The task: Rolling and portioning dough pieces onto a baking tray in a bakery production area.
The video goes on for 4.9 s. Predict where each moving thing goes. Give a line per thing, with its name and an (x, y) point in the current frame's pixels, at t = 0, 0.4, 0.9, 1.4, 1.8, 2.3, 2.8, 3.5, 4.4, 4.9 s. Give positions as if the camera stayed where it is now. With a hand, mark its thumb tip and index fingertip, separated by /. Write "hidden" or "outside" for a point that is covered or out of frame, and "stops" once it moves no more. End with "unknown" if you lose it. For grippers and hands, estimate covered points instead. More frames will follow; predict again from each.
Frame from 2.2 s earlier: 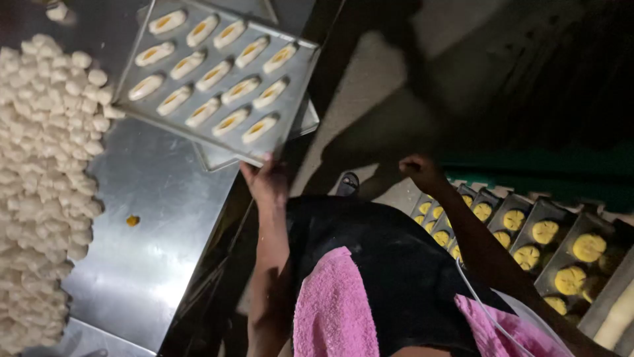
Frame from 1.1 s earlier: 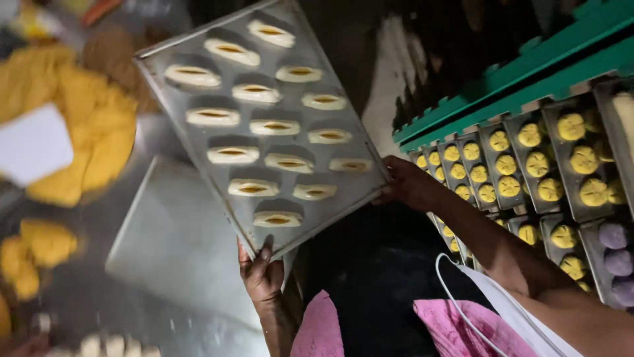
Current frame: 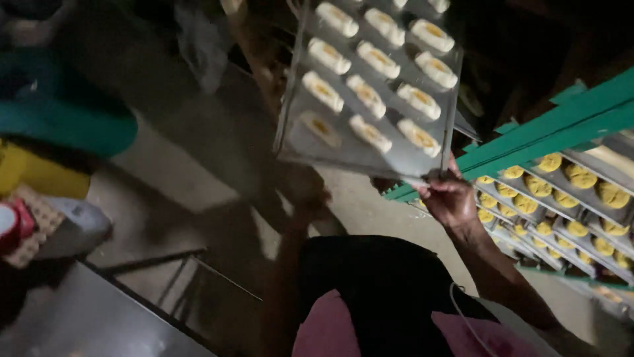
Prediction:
metal baking tray of filled pastries: (374, 79) (386, 22) outside hidden hidden hidden hidden hidden hidden hidden
small yellow dough scrap: outside outside outside outside outside outside outside hidden (140, 218) hidden
left hand: (280, 185)/(289, 181) (303, 178)/(311, 175) (313, 170)/(321, 166) (327, 174)/(329, 169) (326, 205)/(325, 199) (284, 274)/(274, 269) outside outside outside (199, 313)/(199, 310)
right hand: (437, 183)/(440, 145) (432, 104)/(439, 67) outside outside (359, 52)/(352, 57) (217, 186)/(207, 180) outside outside (147, 214)/(137, 214) outside

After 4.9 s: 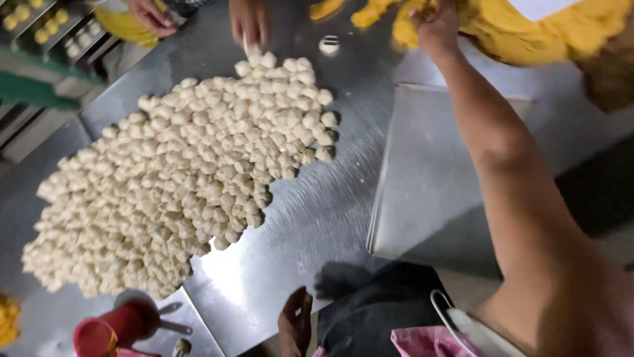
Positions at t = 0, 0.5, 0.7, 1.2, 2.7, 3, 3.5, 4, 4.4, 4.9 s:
yellow dough log: (374, 12) (375, 26) (359, 25) (363, 94) (281, 267) (263, 250) (274, 253) (255, 228) (259, 228) (280, 254)
left hand: (308, 297)/(304, 289) (310, 317)/(305, 310) (314, 307)/(309, 300) (313, 304)/(310, 297) (276, 247)/(269, 239) (269, 256)/(253, 242) (280, 269)/(267, 257) (255, 234)/(242, 217) (270, 248)/(250, 227) (278, 265)/(270, 250)
right hand: (408, 19)/outside (363, 43)/(379, 22) (346, 38)/(366, 19) (358, 82)/(357, 72) (269, 250)/(266, 237) (258, 237)/(259, 231) (275, 268)/(273, 253) (264, 235)/(258, 211) (272, 239)/(261, 220) (296, 254)/(290, 248)

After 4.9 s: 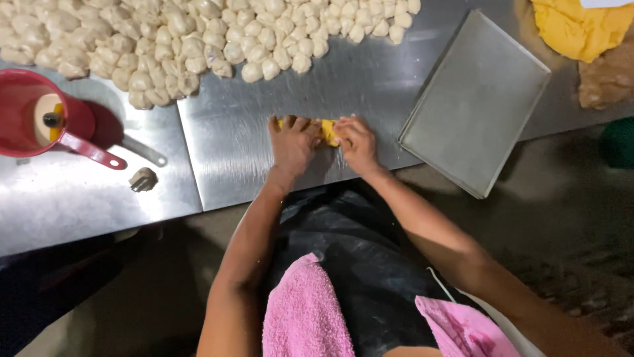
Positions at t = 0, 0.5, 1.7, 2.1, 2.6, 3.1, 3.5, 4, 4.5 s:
yellow dough log: (322, 131) (300, 138) (328, 139) (328, 137) (329, 146) (305, 95) (310, 147) (277, 134) (259, 127)
left hand: (317, 140)/(319, 121) (322, 156)/(321, 131) (340, 164)/(328, 127) (323, 145)/(319, 126) (338, 167)/(331, 140) (299, 72)/(279, 40) (290, 163)/(292, 139) (246, 153)/(247, 133) (271, 102)/(244, 77)
right hand: (338, 137)/(336, 129) (336, 146)/(336, 127) (353, 155)/(357, 124) (346, 145)/(334, 130) (337, 173)/(343, 141) (304, 80)/(310, 45) (334, 163)/(328, 132) (310, 149)/(299, 126) (273, 114)/(273, 81)

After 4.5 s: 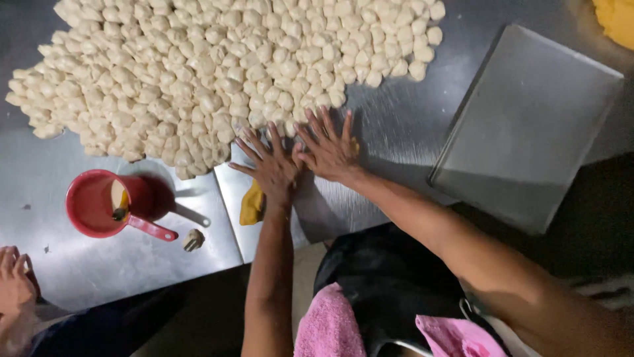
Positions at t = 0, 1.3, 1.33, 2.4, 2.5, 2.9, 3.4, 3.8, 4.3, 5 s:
yellow dough log: (287, 169) (300, 186) (301, 185) (294, 172) (289, 173) (284, 179) (278, 187) (308, 188) (318, 190) (305, 187)
white dough piece: hidden hidden hidden hidden hidden hidden hidden hidden (237, 214) (371, 185)
left hand: (297, 145)/(272, 125) (351, 181)/(343, 160) (350, 177)/(341, 155) (340, 148)/(332, 127) (330, 128)/(315, 106) (328, 170)/(311, 146) (297, 182)/(292, 177) (243, 172)/(236, 159) (235, 217)/(233, 205) (372, 196)/(370, 181)
right hand: (300, 155)/(299, 125) (358, 183)/(363, 152) (354, 175)/(361, 146) (344, 149)/(339, 125) (331, 129)/(329, 101) (324, 170)/(325, 133) (347, 172)/(343, 160) (348, 165)/(349, 152) (363, 166)/(365, 159) (406, 189)/(399, 169)

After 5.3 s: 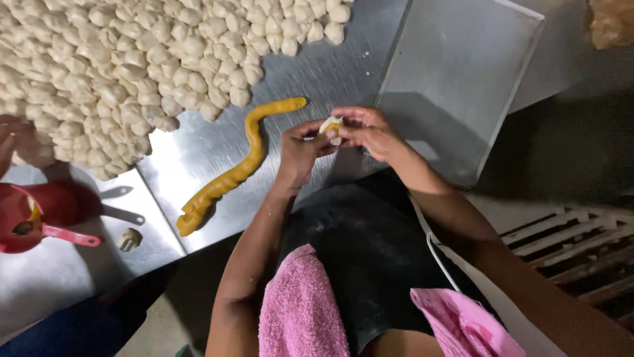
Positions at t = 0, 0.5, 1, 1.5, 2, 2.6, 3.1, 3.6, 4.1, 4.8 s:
white dough piece: (331, 129) (314, 123) (323, 120) (309, 122) (296, 124) (300, 123) (303, 130) (301, 134) (299, 137) (303, 133)
pinch of yellow filling: (333, 129) (314, 124) (325, 124) (313, 128) (301, 131) hidden hidden hidden hidden hidden
left hand: (331, 130)/(333, 124) (313, 128)/(308, 126) (308, 150)/(310, 128) (287, 168)/(284, 156) (297, 122)/(294, 117) (302, 130)/(291, 121) (301, 135)/(292, 122) (307, 141)/(300, 126) (248, 170)/(236, 164) (234, 177)/(229, 177)
right hand: (339, 128)/(334, 114) (326, 127)/(325, 124) (306, 88)/(313, 70) (291, 107)/(295, 68) (302, 120)/(300, 115) (312, 127)/(304, 120) (317, 132)/(306, 120) (315, 137)/(306, 130) (296, 159)/(301, 120) (313, 134)/(310, 124)

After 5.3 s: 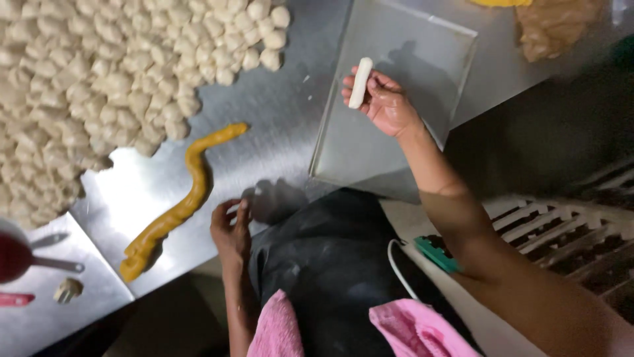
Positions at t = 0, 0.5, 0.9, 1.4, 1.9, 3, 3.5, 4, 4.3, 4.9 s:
yellow dough log: (195, 198) (195, 198) (195, 198) (195, 198) (210, 196) stops
white dough piece: (361, 83) (385, 17) (381, 9) stops
white dough piece: hidden hidden hidden hidden (203, 228) (300, 136) (288, 138) (293, 140) (303, 141) (287, 131)
pinch of yellow filling: hidden hidden hidden hidden hidden (304, 134) (289, 140) (293, 142) (303, 143) (289, 140)
left hand: (244, 202)/(240, 202) (233, 214)/(229, 216) (163, 198)/(158, 199) (143, 166)/(133, 164) (205, 227)/(198, 221) (303, 138)/(303, 128) (285, 142)/(281, 143) (278, 168)/(276, 156) (274, 168)/(271, 162) (282, 128)/(280, 121)
right hand: (371, 82)/(357, 69) (389, 26)/(391, 16) (379, 62)/(385, 43) (318, 121)/(317, 107) (247, 132)/(243, 123) (307, 133)/(298, 124) (299, 137)/(296, 133) (267, 115)/(269, 90) (267, 118)/(263, 82) (294, 121)/(290, 117)

